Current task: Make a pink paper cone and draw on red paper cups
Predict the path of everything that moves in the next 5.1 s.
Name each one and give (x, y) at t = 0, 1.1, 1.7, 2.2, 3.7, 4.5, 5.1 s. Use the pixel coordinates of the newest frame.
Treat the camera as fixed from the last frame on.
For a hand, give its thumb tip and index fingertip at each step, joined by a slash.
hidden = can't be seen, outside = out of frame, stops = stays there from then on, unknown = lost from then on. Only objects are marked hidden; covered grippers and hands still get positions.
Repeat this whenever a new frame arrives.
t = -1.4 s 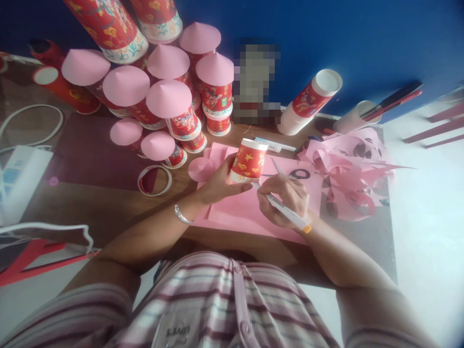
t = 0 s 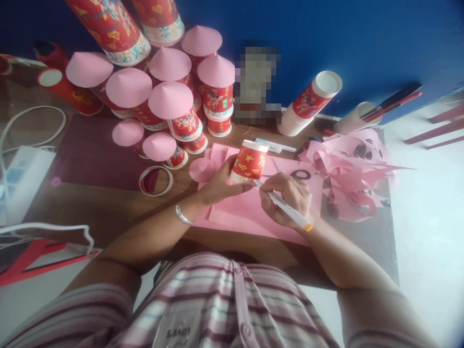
white marker with orange end: (286, 209) (289, 205) (287, 205) (287, 207) (285, 209) (297, 206) (291, 209)
left hand: (257, 186)/(248, 160) (256, 185)/(249, 161) (254, 183)/(248, 159) (255, 183)/(249, 159) (255, 183)/(248, 159) (252, 181)/(252, 159) (247, 182)/(247, 156)
right hand: (264, 188)/(264, 193) (264, 184)/(266, 188) (264, 186)/(265, 190) (264, 187)/(265, 192) (265, 188)/(264, 195) (271, 186)/(273, 190) (265, 191)/(266, 194)

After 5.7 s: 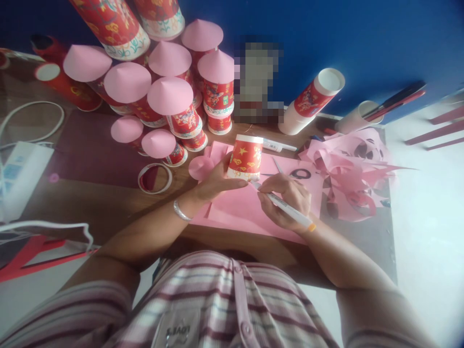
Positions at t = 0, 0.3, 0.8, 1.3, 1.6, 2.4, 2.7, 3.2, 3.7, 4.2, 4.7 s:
white marker with orange end: (286, 208) (286, 208) (291, 209) (286, 211) (285, 211) (296, 211) (293, 211) (284, 210) (282, 208) (278, 209) (277, 208)
left hand: (250, 182)/(250, 160) (249, 182)/(250, 159) (248, 185)/(249, 157) (249, 187)/(249, 158) (250, 187)/(248, 157) (246, 182)/(248, 155) (246, 177)/(251, 155) (243, 171)/(253, 163) (241, 161)/(248, 159) stops

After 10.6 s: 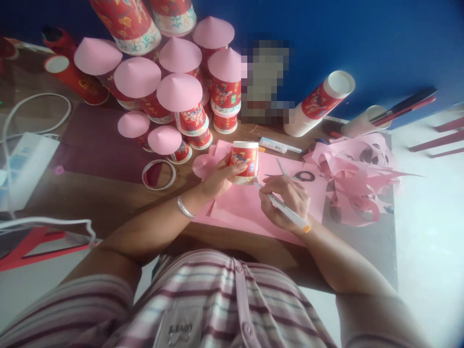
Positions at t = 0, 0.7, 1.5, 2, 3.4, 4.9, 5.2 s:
right hand: (263, 191)/(263, 196) (260, 199)/(259, 206) (261, 193)/(261, 198) (259, 192)/(260, 197) (261, 192)/(259, 197) (258, 199)/(257, 205) (262, 192)/(262, 197)

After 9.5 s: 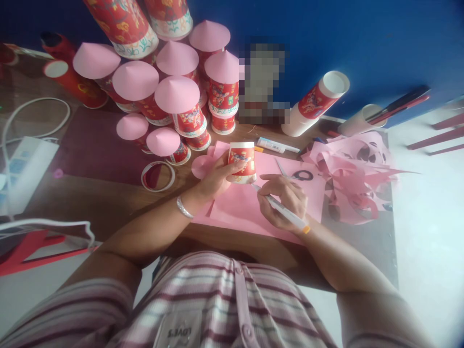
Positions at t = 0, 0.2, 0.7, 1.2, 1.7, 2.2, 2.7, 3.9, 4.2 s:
white marker with orange end: (284, 211) (284, 209) (283, 208) (279, 209) (285, 209) (285, 207) (285, 206) (275, 191) (271, 192)
left hand: (244, 161)/(246, 158) (243, 161)/(246, 155) (242, 162)/(247, 156) (244, 164)/(248, 158) (243, 163)/(249, 156) (243, 163)/(246, 156) (241, 163)/(246, 155) (234, 158)/(243, 151) (237, 160)/(244, 153)
right hand: (261, 193)/(261, 199) (262, 191)/(261, 196) (261, 190)/(261, 194) (258, 192)/(258, 197) (262, 191)/(261, 196) (262, 190)/(260, 194) (263, 189)/(263, 194) (260, 183)/(258, 181) (258, 181)/(256, 183)

